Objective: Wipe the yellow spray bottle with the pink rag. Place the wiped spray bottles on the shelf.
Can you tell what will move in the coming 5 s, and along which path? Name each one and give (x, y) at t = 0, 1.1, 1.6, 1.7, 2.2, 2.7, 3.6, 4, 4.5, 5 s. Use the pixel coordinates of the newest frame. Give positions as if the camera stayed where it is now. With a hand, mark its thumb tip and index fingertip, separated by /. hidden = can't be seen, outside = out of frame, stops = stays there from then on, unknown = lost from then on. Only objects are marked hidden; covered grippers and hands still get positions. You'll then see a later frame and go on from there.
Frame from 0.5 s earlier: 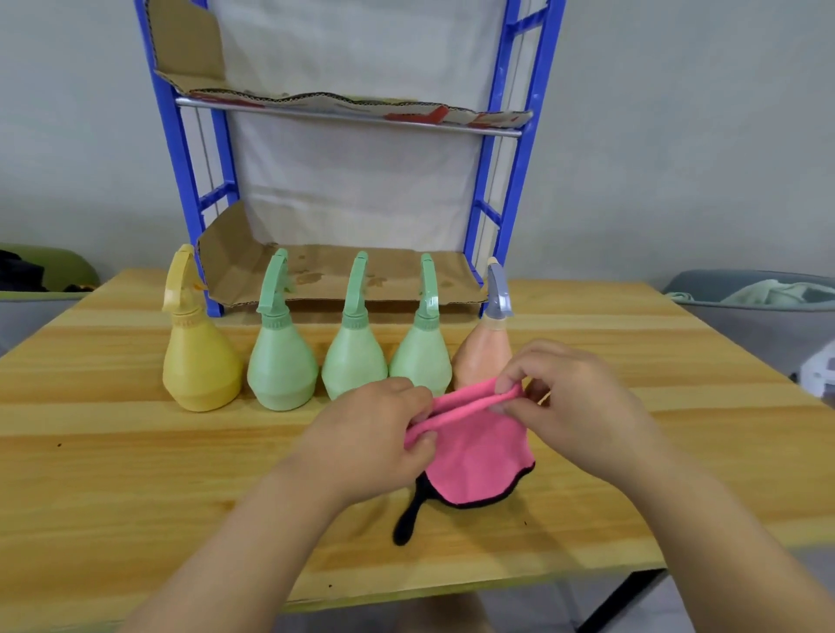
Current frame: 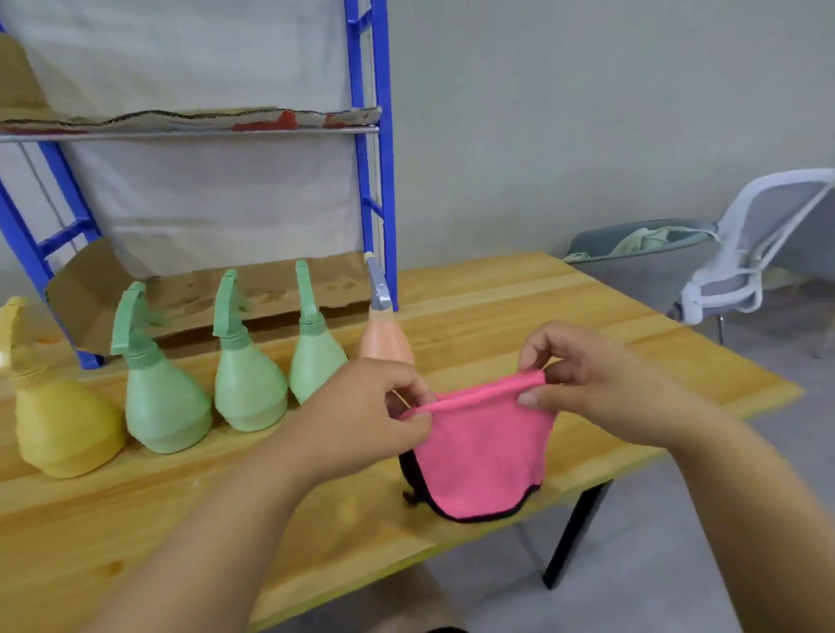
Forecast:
pink rag with black trim: (480, 450) (480, 405) stops
pink spray bottle: (385, 337) (385, 337) (381, 348) (380, 348) (395, 294) (281, 29) (270, 67) stops
green spray bottle: (316, 352) (316, 352) (325, 356) (328, 357) (313, 275) (108, 34) (125, 74) (117, 63) stops
left hand: (432, 421)/(440, 421) (382, 388)/(374, 389) (344, 334)/(309, 327) (337, 325)/(311, 320) (324, 224)/(306, 225) outside (122, 17)/(104, 37) (108, 26)/(82, 28) (91, 116)/(74, 129) (111, 395)/(89, 395)
right hand: (520, 403)/(523, 379) (446, 368)/(450, 351) (363, 322)/(374, 309) (368, 321)/(375, 309) (375, 256)/(390, 253) outside (256, 15)/(268, 24) (269, 21)/(289, 10) (267, 80)/(291, 82) (270, 347)/(291, 332)

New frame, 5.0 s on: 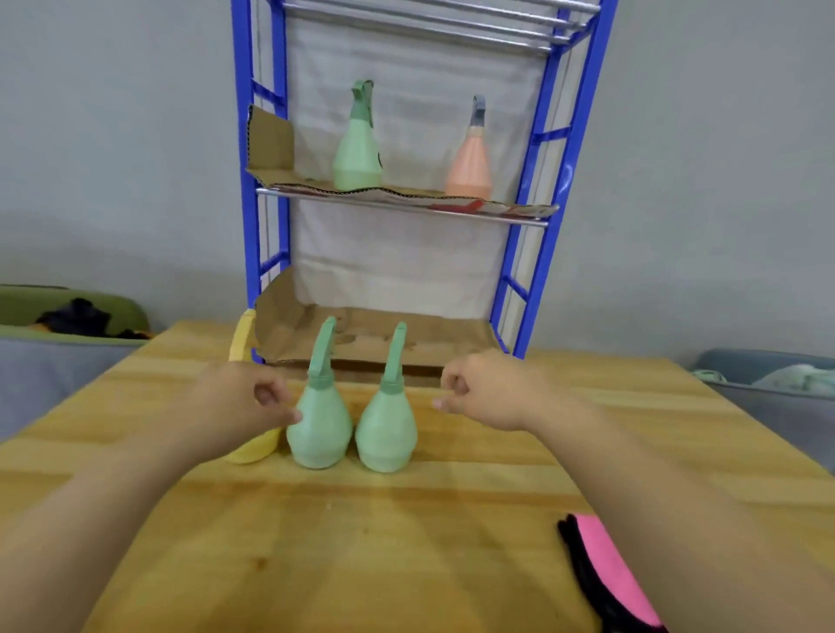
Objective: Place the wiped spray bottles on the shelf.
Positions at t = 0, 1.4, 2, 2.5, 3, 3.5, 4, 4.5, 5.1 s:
green spray bottle: (388, 416) (465, 370) (470, 314) stops
green spray bottle: (320, 412) (380, 338) (407, 307) (406, 316) stops
yellow spray bottle: (250, 411) (250, 411) (250, 411) (250, 411) (250, 411) (250, 411) (238, 409) (306, 385) (340, 301)
left hand: (305, 412)/(292, 408) (396, 308)/(381, 311) (417, 289)/(408, 290) (414, 300)/(400, 294) (392, 361)/(378, 361) (256, 455)/(245, 448) (175, 445)/(160, 442) (231, 390)/(217, 388) (269, 350)/(257, 354)
right hand: (429, 404)/(444, 393) (456, 333)/(467, 339) (465, 292)/(471, 295) (460, 303)/(471, 305) (455, 351)/(477, 354) (324, 420)/(347, 408) (220, 390)/(254, 376) (286, 351)/(312, 352) (330, 283)/(347, 284)

